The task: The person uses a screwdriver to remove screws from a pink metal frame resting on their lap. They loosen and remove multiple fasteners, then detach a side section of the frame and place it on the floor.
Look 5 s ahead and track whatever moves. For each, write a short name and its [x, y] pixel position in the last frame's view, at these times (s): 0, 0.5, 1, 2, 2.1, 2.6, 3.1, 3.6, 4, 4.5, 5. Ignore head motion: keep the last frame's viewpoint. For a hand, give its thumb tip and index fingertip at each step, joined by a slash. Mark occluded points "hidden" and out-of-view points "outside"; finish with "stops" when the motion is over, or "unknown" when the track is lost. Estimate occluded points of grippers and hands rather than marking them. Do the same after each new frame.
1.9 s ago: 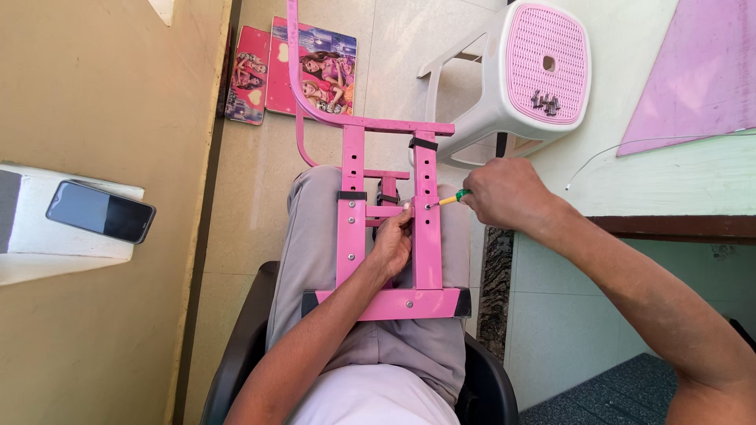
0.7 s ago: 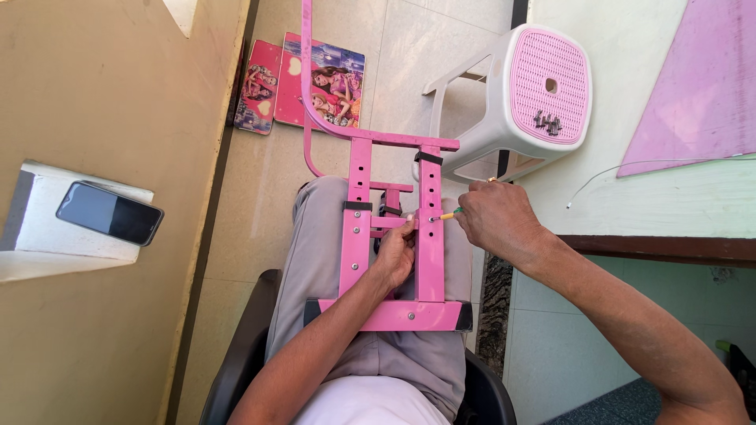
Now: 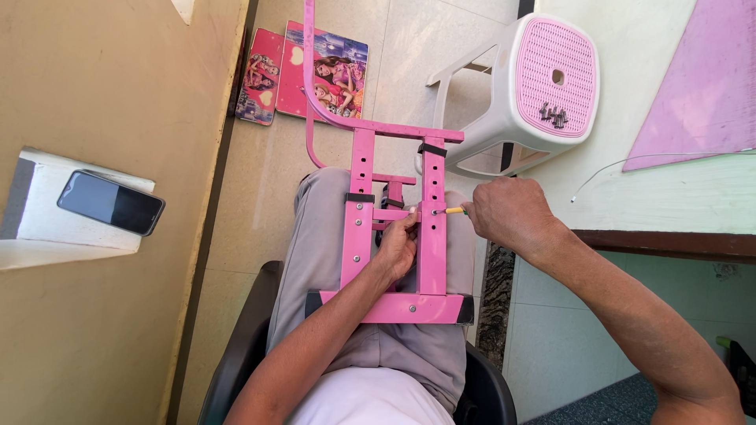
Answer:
right hand: [463, 208]/[495, 216] [474, 205]/[471, 202] [466, 199]/[499, 201] [464, 191]/[493, 161] [472, 190]/[498, 196] [482, 213]/[479, 203] [474, 195]/[500, 205] [479, 209]/[480, 198] [463, 216]/[470, 178] [470, 206]/[480, 202] [466, 214]/[474, 183]

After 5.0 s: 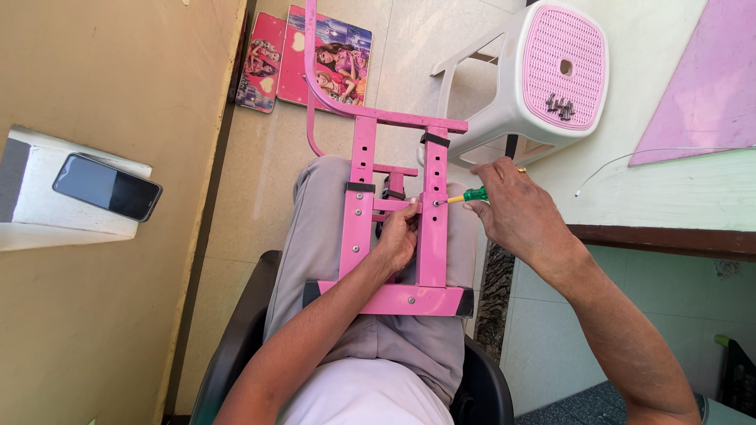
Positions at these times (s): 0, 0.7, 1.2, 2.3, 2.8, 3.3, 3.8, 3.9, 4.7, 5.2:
right hand: [470, 206]/[479, 175] [482, 194]/[490, 187] [473, 206]/[481, 176] [479, 205]/[477, 176] [477, 198]/[493, 197] [489, 203]/[479, 195] [474, 192]/[499, 207] [474, 196]/[495, 205] [465, 209]/[472, 174] [476, 208]/[483, 195]

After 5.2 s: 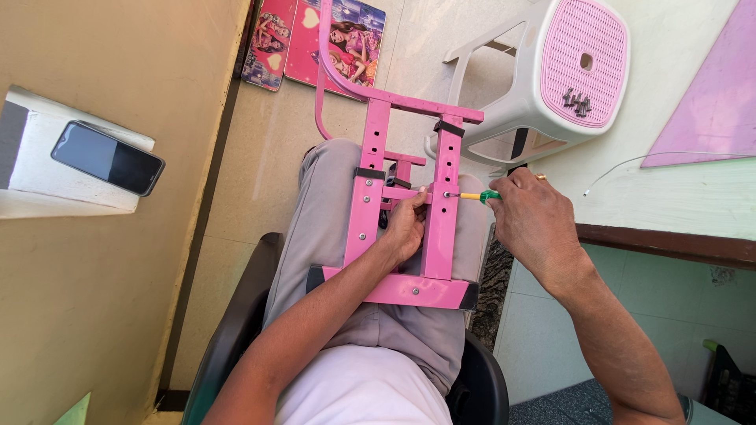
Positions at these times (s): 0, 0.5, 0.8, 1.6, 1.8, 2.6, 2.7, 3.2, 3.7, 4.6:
pink metal frame: [402, 194] [403, 194] [406, 196] [412, 199] [413, 199] [414, 199] [415, 199] [424, 198] stops
green and yellow screwdriver: [483, 197] [543, 138] [515, 199] [450, 190] [450, 190] [486, 203] [486, 206] [482, 220] [483, 232] [469, 250]
silver screw: [445, 195] [445, 195] [445, 195] [443, 200] [444, 200] [455, 214] [453, 218] [448, 228] [441, 238] [432, 248]
left hand: [423, 188]/[434, 195] [421, 185]/[435, 193] [416, 184]/[432, 194] [416, 184]/[428, 196] [415, 185]/[430, 196] [414, 185]/[427, 196] [410, 188]/[422, 198] [412, 219]/[415, 217] [423, 234]/[422, 224] [427, 255]/[431, 241]
right hand: [491, 204]/[499, 191] [567, 158]/[548, 155] [486, 209]/[490, 204] [443, 201]/[450, 199] [444, 198]/[450, 193] [463, 206]/[462, 208] [464, 212]/[462, 213] [459, 223]/[456, 222] [456, 239]/[454, 234] [447, 254]/[450, 247]

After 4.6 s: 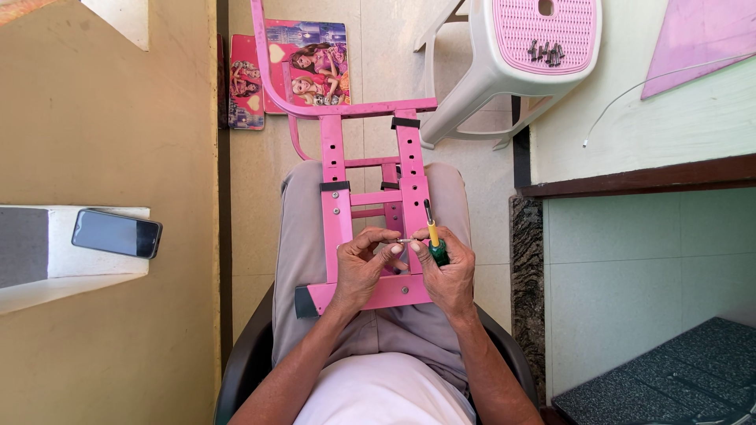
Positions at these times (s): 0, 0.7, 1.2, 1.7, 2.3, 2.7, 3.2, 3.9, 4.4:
green and yellow screwdriver: [433, 235] [434, 241] [436, 240] [435, 238] [438, 236] [437, 237] [438, 237] [476, 200] [537, 49]
left hand: [398, 249]/[399, 234] [394, 253]/[397, 241] [392, 252]/[396, 239] [398, 254]/[400, 238] [400, 256]/[399, 239] [400, 252]/[399, 240] [397, 250]/[403, 240] [390, 239]/[395, 218] [372, 261]/[378, 260]
right hand: [410, 244]/[416, 236] [410, 248]/[409, 252] [411, 245]/[407, 250] [411, 245]/[406, 250] [414, 245]/[404, 251] [414, 245]/[405, 251] [415, 246]/[405, 251] [448, 207]/[444, 204] [521, 59]/[529, 71]

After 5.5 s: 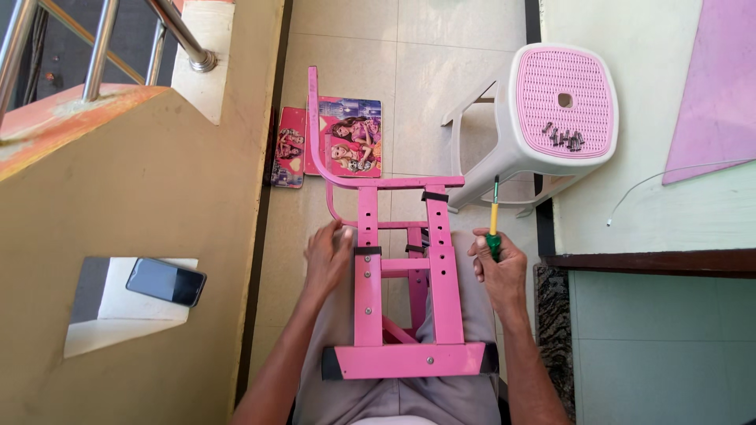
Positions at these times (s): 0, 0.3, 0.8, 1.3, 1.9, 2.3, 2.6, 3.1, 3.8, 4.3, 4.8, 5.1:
pink metal frame: [404, 264] [407, 259] [401, 275] [408, 267] [393, 274] [393, 278] [393, 278] [393, 278] [382, 282] [377, 292] [385, 290] [387, 290]
green and yellow screwdriver: [494, 224] [487, 265] [465, 271] [466, 282] [404, 283] [382, 278] [382, 276] [381, 273] [388, 285] hidden hidden hidden
left hand: [352, 234]/[341, 221] [380, 203]/[364, 209] [362, 217]/[358, 221] [363, 227]/[367, 223] [371, 284]/[379, 269] [371, 281]/[376, 271] [371, 280]/[376, 270] [370, 278]/[375, 269] [377, 283]/[382, 269] [363, 290]/[364, 279] [370, 277]/[362, 273] [353, 277]/[342, 249]
right hand: [478, 239]/[473, 236] [471, 276]/[470, 285] [452, 286]/[462, 295] [456, 298]/[472, 285] [410, 290]/[420, 271] [370, 287]/[383, 263] [370, 287]/[381, 264] [368, 287]/[380, 266] [367, 274]/[370, 288] [341, 289]/[366, 299] [326, 296]/[348, 277] [352, 296]/[374, 276]

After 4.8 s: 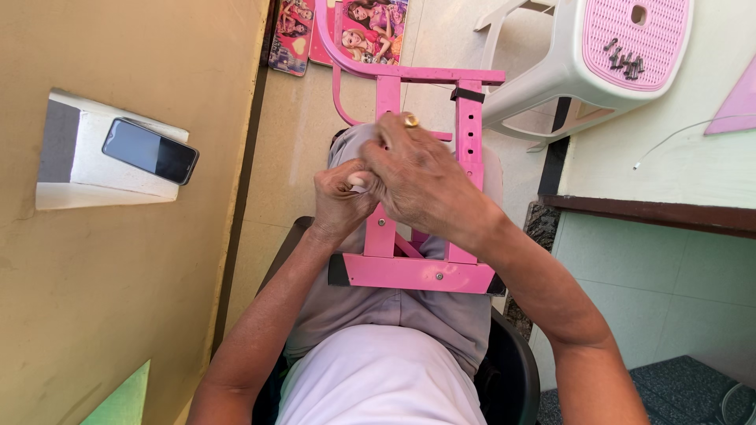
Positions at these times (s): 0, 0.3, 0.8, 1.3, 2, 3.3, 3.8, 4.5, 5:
pink metal frame: [411, 189] [414, 188] [419, 188] [430, 184] [432, 176] stops
green and yellow screwdriver: hidden hidden hidden [421, 183] [424, 161] [414, 167] [417, 166] [409, 162] [426, 164]
silver screw: hidden hidden hidden [403, 187] [388, 179] [384, 178] [383, 179] [378, 178] [385, 178]
left hand: [387, 180]/[379, 173] [368, 177]/[360, 144] [372, 173]/[388, 185] [386, 190]/[398, 185] [391, 183]/[403, 180] stops
right hand: [351, 180]/[375, 166] [374, 190]/[401, 172] [385, 182]/[406, 171] [419, 196]/[440, 181] [440, 155]/[450, 146] [426, 173]/[424, 150] [426, 159]/[454, 152] [419, 165]/[425, 131] [438, 165]/[454, 147]

